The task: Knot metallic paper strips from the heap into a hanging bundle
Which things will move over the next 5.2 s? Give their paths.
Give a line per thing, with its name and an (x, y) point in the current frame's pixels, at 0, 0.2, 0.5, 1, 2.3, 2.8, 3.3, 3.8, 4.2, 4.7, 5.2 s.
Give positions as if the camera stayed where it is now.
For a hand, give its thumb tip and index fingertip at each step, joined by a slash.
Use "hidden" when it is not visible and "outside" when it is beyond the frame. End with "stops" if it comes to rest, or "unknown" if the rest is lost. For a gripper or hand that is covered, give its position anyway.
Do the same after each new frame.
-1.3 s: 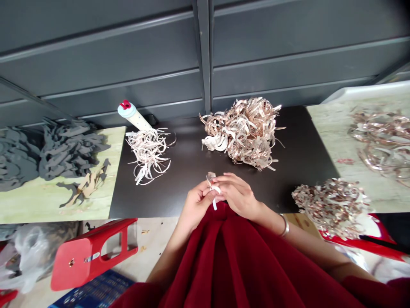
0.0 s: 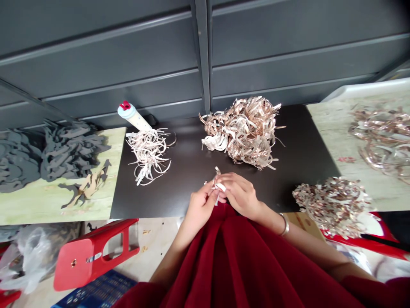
folded pale paper strip: (217, 175) (214, 178) (210, 174) (213, 172) (219, 174) (215, 174) (216, 175) (217, 179) (211, 181) (178, 175) (168, 168)
curled metallic paper strip: (220, 187) (229, 171) (225, 188) (226, 181) (226, 184) (222, 193) (227, 188) (229, 179) (231, 172) hidden hidden
left hand: (218, 190)/(225, 188) (218, 192)/(226, 186) (215, 188)/(222, 188) (214, 188)/(222, 183) (213, 189)/(220, 185) (215, 191)/(220, 181) (215, 194)/(221, 183) (214, 197)/(220, 184) (209, 196)/(212, 187) (179, 189)/(182, 180) (167, 179)/(171, 173)
right hand: (224, 187)/(217, 189) (228, 180)/(224, 180) (221, 194)/(219, 197) (219, 206)/(216, 190) (225, 191)/(221, 190) (222, 191)/(215, 192) (228, 186)/(220, 186) (229, 179)/(225, 181) (232, 169)/(231, 171) (216, 190)/(209, 187) (217, 191)/(212, 182)

